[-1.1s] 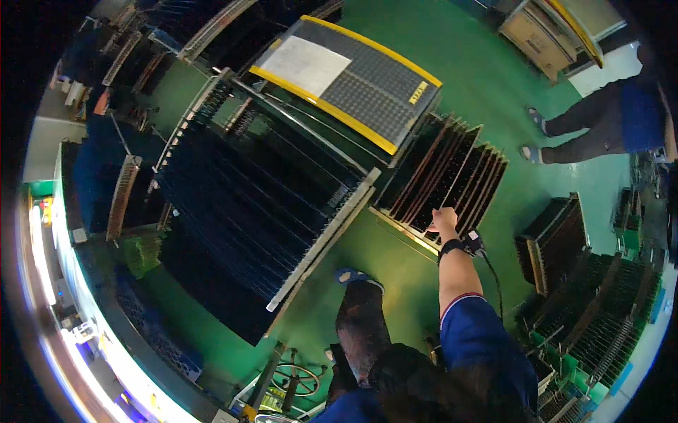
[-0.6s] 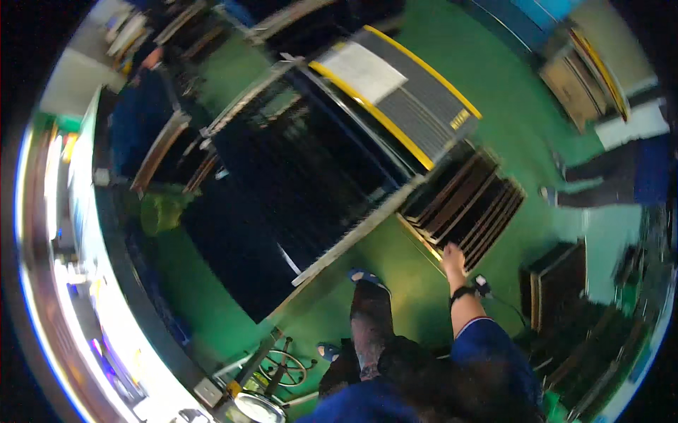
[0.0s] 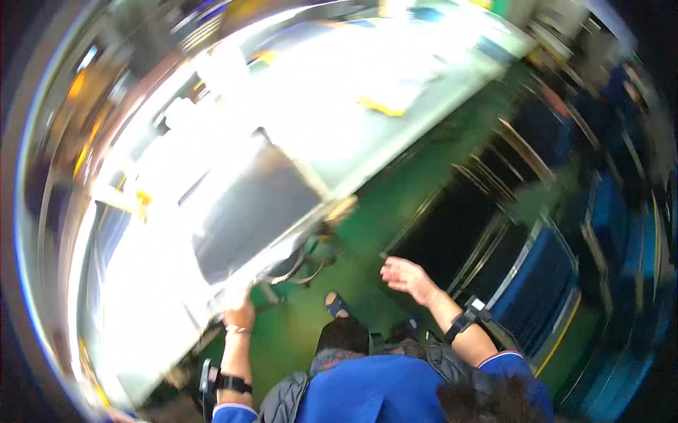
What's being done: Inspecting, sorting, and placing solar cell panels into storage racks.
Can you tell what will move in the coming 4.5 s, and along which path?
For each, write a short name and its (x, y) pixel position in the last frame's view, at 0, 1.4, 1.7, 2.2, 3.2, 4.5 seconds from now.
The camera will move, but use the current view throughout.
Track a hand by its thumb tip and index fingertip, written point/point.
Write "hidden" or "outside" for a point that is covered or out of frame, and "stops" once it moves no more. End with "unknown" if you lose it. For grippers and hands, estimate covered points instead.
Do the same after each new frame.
black panel with copper-colored edges: (254, 211) (235, 225) (236, 224) (242, 223) (238, 212) (261, 221)
left hand: (241, 294)/(248, 282) (217, 303)/(210, 278) (218, 302)/(209, 276) (217, 310)/(209, 282) (217, 306)/(204, 282) (189, 218)/(178, 214)
right hand: (396, 265)/(388, 262) (323, 184)/(320, 178) (323, 184)/(319, 178) (278, 162)/(287, 146) (270, 140)/(268, 127) (318, 230)/(289, 201)

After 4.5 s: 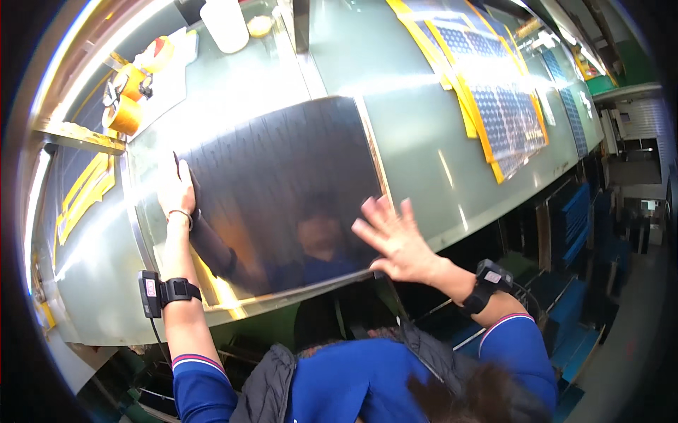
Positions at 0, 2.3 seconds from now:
right hand: (375, 267)/(358, 224) (397, 363)/(419, 335)

